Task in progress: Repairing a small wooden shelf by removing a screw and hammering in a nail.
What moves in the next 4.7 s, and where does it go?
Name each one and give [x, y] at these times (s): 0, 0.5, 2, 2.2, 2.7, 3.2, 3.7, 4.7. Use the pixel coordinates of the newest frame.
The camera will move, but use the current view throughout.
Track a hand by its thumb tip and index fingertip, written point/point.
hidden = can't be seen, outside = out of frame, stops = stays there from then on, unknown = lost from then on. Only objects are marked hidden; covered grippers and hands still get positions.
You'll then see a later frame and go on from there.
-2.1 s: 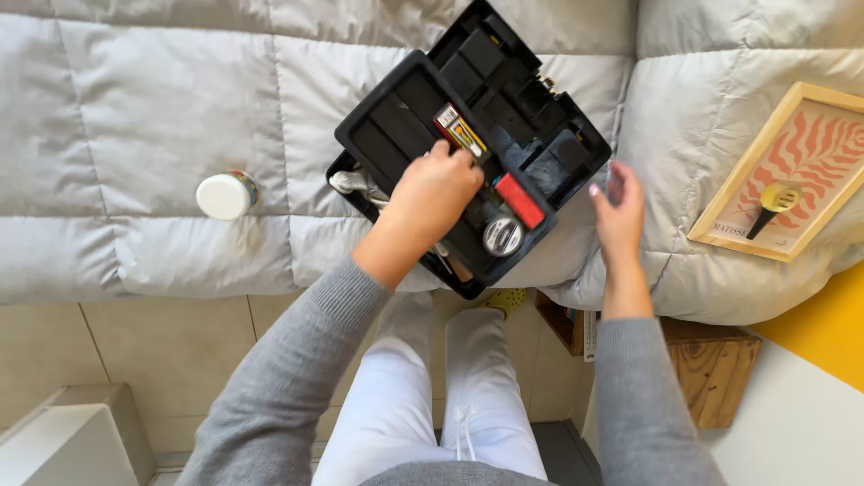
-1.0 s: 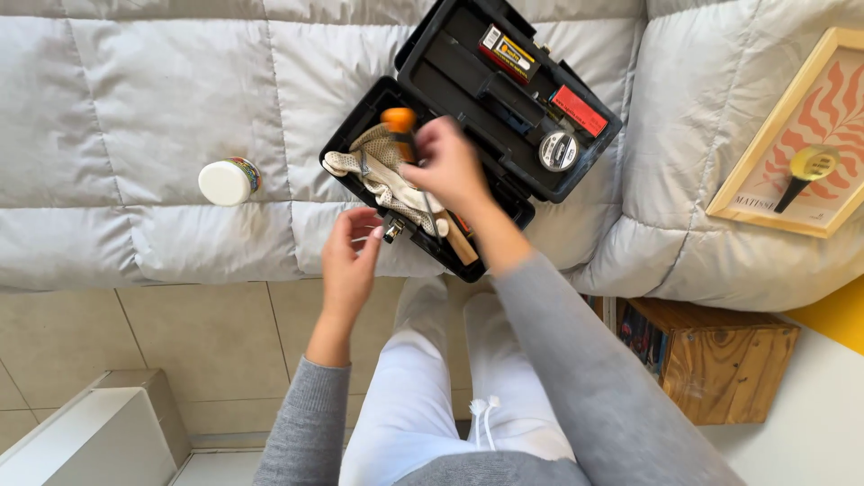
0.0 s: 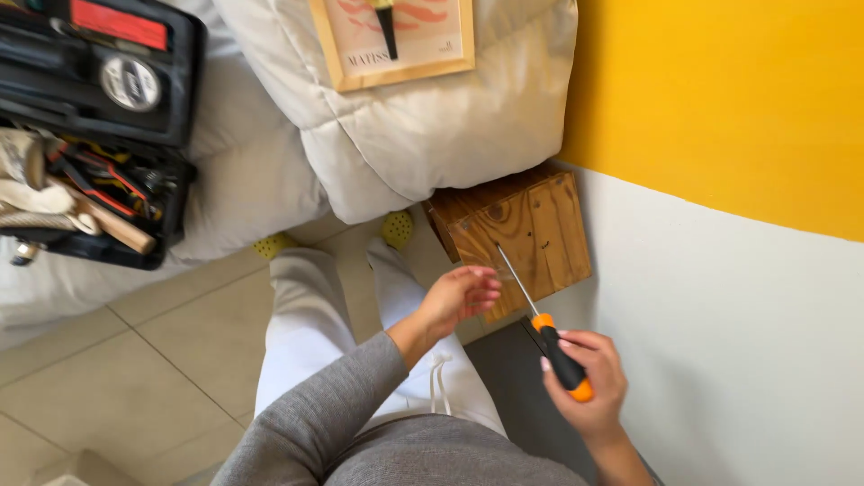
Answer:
orange and black screwdriver: [543, 324] [513, 304] [541, 249] [554, 251] [558, 240] [546, 244] [557, 239] [543, 229]
small metal screw: hidden [463, 230] [491, 215] [502, 219] [500, 205] [487, 210] [494, 210] [483, 211]
left hand: [483, 275]/[491, 275] [481, 252]/[493, 255] [504, 237]/[492, 237] [508, 237]/[496, 234] [507, 222]/[509, 234] [532, 219]/[547, 223] [537, 222]/[549, 219] [532, 215]/[541, 228]
right hand: [548, 358]/[565, 345] [520, 341]/[522, 322] [554, 268]/[579, 263] [562, 250]/[577, 268] [564, 251]/[585, 264] [561, 260]/[567, 252] [561, 245]/[584, 257] [538, 243]/[556, 241]

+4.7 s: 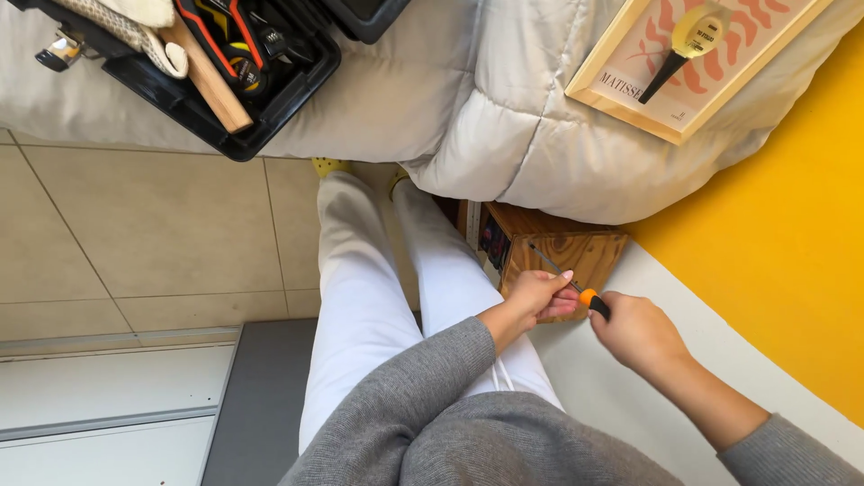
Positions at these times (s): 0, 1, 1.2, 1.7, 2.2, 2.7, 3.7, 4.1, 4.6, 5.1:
orange and black screwdriver: [587, 297] [582, 297] [587, 291] [579, 300] [580, 299] [585, 299] [568, 296] [568, 304] [574, 307] [583, 295]
small metal screw: [532, 244] [529, 239] [523, 240] [522, 246] [520, 232] [528, 239] [523, 227] [522, 237] stops
left hand: [569, 273]/[566, 287] [573, 270]/[577, 282] [573, 267]/[581, 275] [570, 276]/[577, 288] [565, 269]/[567, 279] [568, 275]/[571, 278] [554, 268]/[557, 275] [520, 262]/[504, 252] stops
right hand: [589, 310]/[599, 315] [586, 314]/[586, 327] [592, 312]/[599, 298] [602, 326]/[595, 306] [582, 324]/[600, 318] [596, 297]/[608, 298] [581, 325]/[581, 310] [580, 327]/[576, 307] [580, 310]/[589, 324] [585, 320]/[599, 307]

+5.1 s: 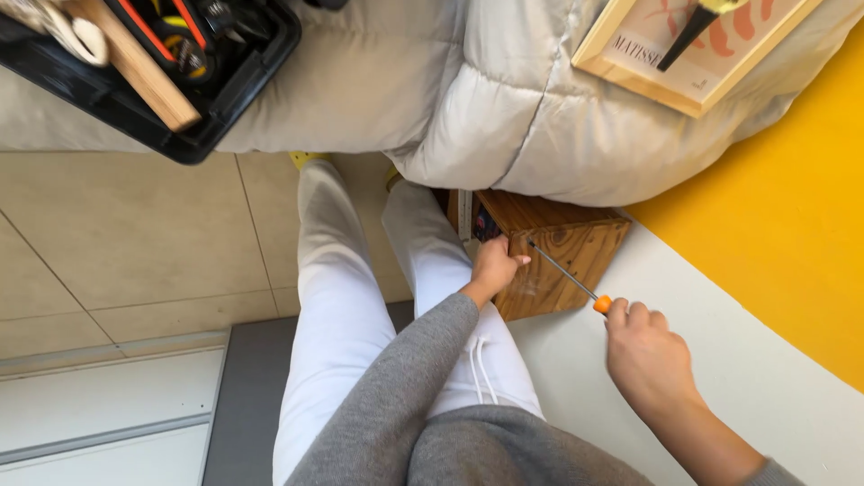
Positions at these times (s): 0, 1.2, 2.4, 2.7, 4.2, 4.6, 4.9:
orange and black screwdriver: [602, 305] [596, 307] [589, 303] [584, 322] [585, 300] [567, 309] [570, 314]
small metal screw: [532, 243] [537, 238] [532, 234] [543, 237] [526, 230] [520, 225] [534, 228]
left hand: [529, 260]/[510, 253] [533, 253]/[515, 248] [530, 248]/[514, 238] [536, 253]/[518, 244] [515, 249]/[496, 245] [511, 243]/[492, 239] [515, 247]/[502, 238]
right hand: [605, 332]/[620, 317] [594, 335]/[610, 323] [591, 303]/[597, 323] [584, 325]/[574, 342] [584, 309]/[604, 324] [578, 310]/[572, 334] [582, 315]/[564, 337]

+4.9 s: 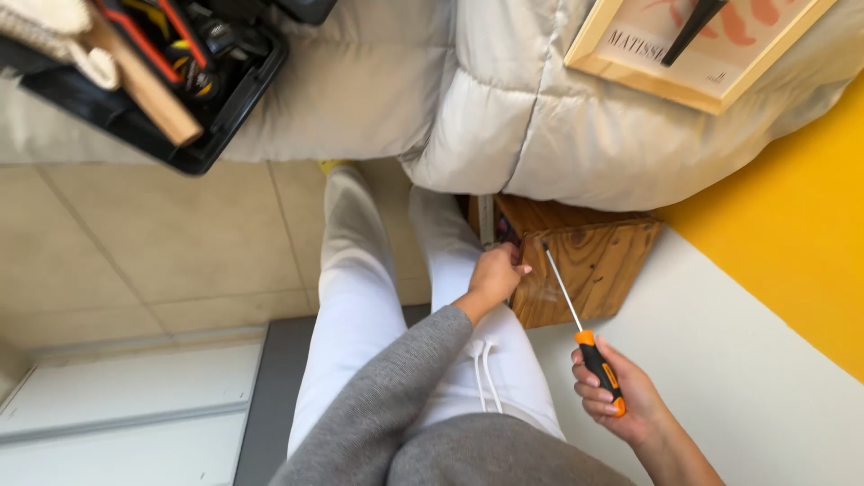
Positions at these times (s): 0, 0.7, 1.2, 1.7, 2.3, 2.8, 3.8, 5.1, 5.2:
orange and black screwdriver: [586, 339] [573, 370] [563, 349] [573, 347] [598, 374] [570, 369] [596, 327] [592, 335] [591, 334]
left hand: [530, 267]/[517, 258] [485, 224]/[487, 227] [507, 227]/[503, 232] [493, 275]/[478, 256] [520, 271]/[510, 264] [498, 275]/[490, 264] [508, 267]/[501, 253] [524, 259]/[510, 253] [525, 259]/[512, 254]
right hand: [600, 340]/[580, 363] [571, 382]/[561, 387] [551, 374]/[549, 366] [578, 376]/[566, 375] [593, 393]/[586, 381] [567, 387]/[564, 380] [590, 343]/[603, 331] [605, 364]/[597, 324] [609, 359]/[597, 325]

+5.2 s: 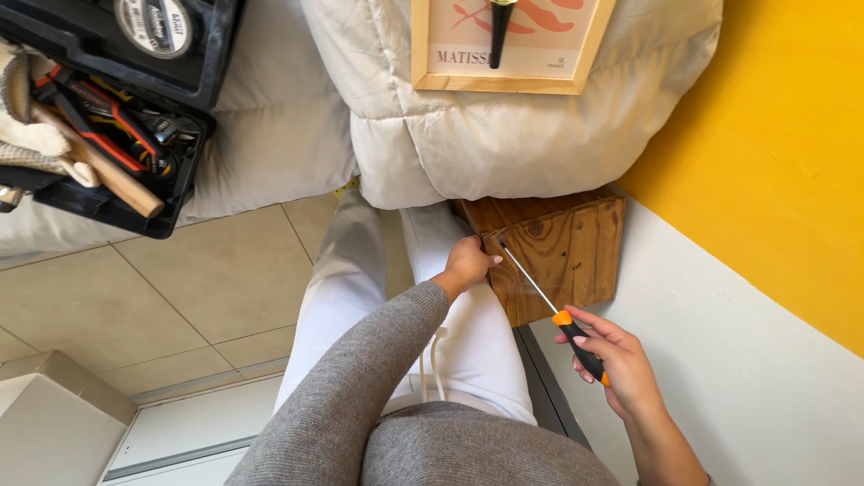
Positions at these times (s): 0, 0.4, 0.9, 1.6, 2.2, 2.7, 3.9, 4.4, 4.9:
orange and black screwdriver: [562, 319] [553, 316] [546, 299] [562, 298] [570, 292] [574, 296] [576, 301] [577, 297] [587, 296]
small metal screw: [502, 243] [502, 244] [502, 235] [506, 232] [513, 237] [514, 237] [511, 243] [507, 239] [516, 230]
left hand: [503, 256]/[493, 253] [504, 259]/[488, 254] [515, 249]/[501, 236] [517, 251]/[499, 241] [557, 253]/[562, 258] [556, 250]/[558, 259] [537, 251]/[514, 233] [535, 239]/[517, 230] [535, 239]/[513, 226]
right hand: [579, 339]/[569, 309] [563, 349]/[563, 322] [567, 320]/[572, 312] [565, 294]/[563, 319] [587, 334]/[588, 323] [564, 317]/[582, 319] [581, 320]/[603, 326] [577, 309]/[596, 299] [586, 303]/[591, 319]

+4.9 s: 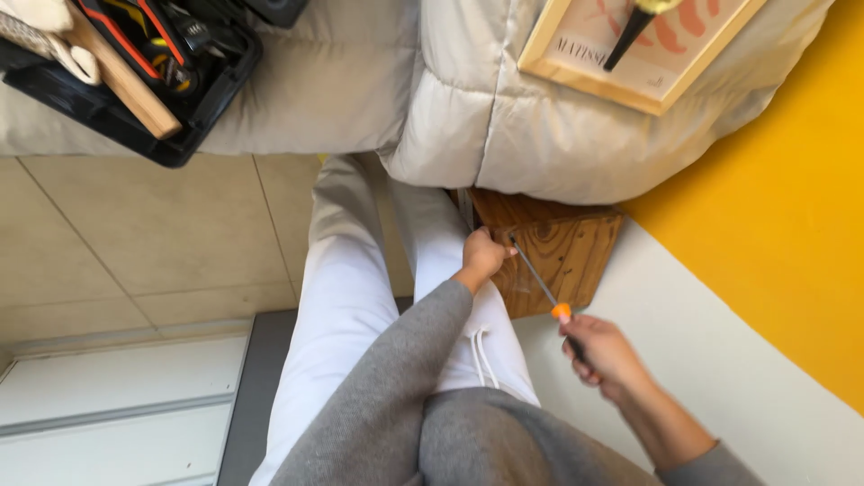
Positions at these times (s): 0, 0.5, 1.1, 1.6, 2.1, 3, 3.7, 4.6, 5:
orange and black screwdriver: [562, 313] [557, 326] [529, 356] [469, 297] [333, 19] hidden hidden hidden hidden
left hand: [514, 251]/[494, 234] [506, 261]/[488, 249] [504, 268]/[515, 260] [286, 132]/[287, 151] [207, 280]/[197, 280] [378, 281]/[356, 288] [367, 245]/[364, 237] [467, 199]/[456, 164] [471, 185]/[449, 149]
right hand: [561, 320]/[561, 335] [572, 335]/[558, 349] [538, 369]/[519, 366] [475, 313]/[460, 310] [316, 93]/[342, 38] [421, 338]/[424, 320] [480, 257]/[486, 252] unknown

